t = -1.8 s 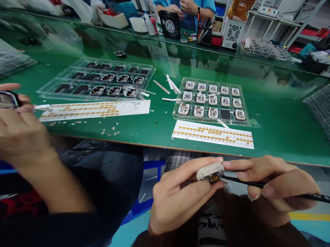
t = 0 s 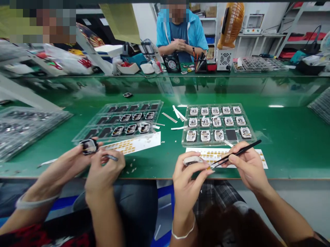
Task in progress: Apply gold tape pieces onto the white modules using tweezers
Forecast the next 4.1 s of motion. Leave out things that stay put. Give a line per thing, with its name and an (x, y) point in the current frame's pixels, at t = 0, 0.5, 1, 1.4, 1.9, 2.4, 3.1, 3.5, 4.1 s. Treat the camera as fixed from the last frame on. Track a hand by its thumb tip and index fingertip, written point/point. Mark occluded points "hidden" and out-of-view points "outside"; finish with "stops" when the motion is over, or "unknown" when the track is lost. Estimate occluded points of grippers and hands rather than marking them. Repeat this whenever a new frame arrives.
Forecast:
black tweezers: (236, 154) (242, 147) (245, 147) (241, 145) (243, 144) (243, 141) (248, 147) (241, 144) (243, 145)
white square module: (192, 161) (200, 155) (204, 155) (204, 155) (205, 153) (213, 150) (213, 153) (214, 151) (218, 150)
gold tape piece: (209, 168) (216, 160) (218, 160) (218, 160) hidden hidden hidden (219, 157) hidden
left hand: (208, 170)/(207, 168) (212, 161)/(214, 160) (216, 160)/(217, 158) (216, 161)/(217, 157) (218, 163)/(215, 151) (216, 162)/(214, 148) (215, 163)/(216, 157) (215, 160)/(216, 146) (216, 161)/(220, 144)
right hand: (229, 157)/(234, 153) (234, 153)/(240, 147) (238, 151)/(242, 146) (235, 147)/(239, 146) (235, 146)/(242, 144) (238, 144)/(243, 141) (236, 155)/(243, 147) (233, 147)/(241, 143) (230, 153)/(241, 141)

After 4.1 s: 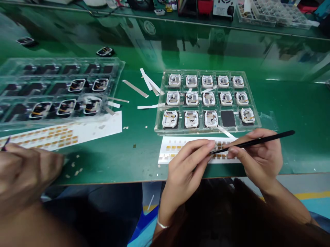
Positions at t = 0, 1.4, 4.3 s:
black tweezers: (252, 143) (254, 147) (230, 211)
left hand: (206, 159)/(215, 143) (205, 158)/(207, 135) unknown
right hand: (229, 152)/(251, 138) (229, 158)/(251, 148) (230, 195)/(220, 180)

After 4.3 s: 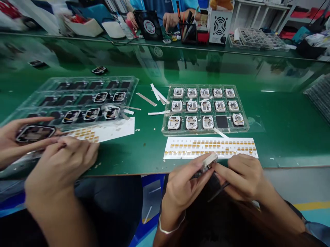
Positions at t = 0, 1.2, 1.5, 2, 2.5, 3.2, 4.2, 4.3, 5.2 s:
black tweezers: (221, 190) (252, 175) (232, 159) (231, 113) (258, 124) (256, 133) stops
white square module: hidden (211, 165) (212, 163) (223, 121) stops
right hand: (221, 179)/(213, 167) (229, 169)/(225, 159) (216, 161)/(210, 156) (223, 116)/(227, 117) (247, 122)/(236, 129) (246, 132)/(251, 133) stops

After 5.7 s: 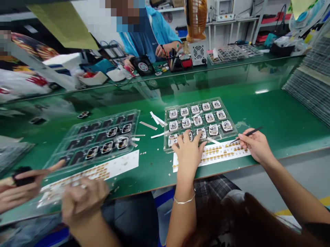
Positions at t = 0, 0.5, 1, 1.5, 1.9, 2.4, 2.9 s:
black tweezers: (246, 135) (248, 134) (250, 133) (254, 132) (244, 150) (225, 159) (220, 163)
white square module: (202, 133) (202, 133) (201, 133) (183, 155) (206, 164) (210, 169) (206, 170)
gold tape piece: hidden hidden hidden (233, 137) (220, 161) (214, 176) (215, 180)
left hand: (203, 142)/(201, 134) (195, 131)/(198, 128) (202, 131)/(202, 128) (188, 155)/(185, 150) (210, 172)/(198, 153) (218, 183)/(216, 181) (214, 180)/(216, 177)
right hand: (239, 135)/(244, 134) (242, 134)/(246, 134) (243, 134)/(247, 133) (247, 132)/(252, 131) (238, 150)/(244, 147) (225, 155)/(229, 154) (220, 157)/(222, 158)

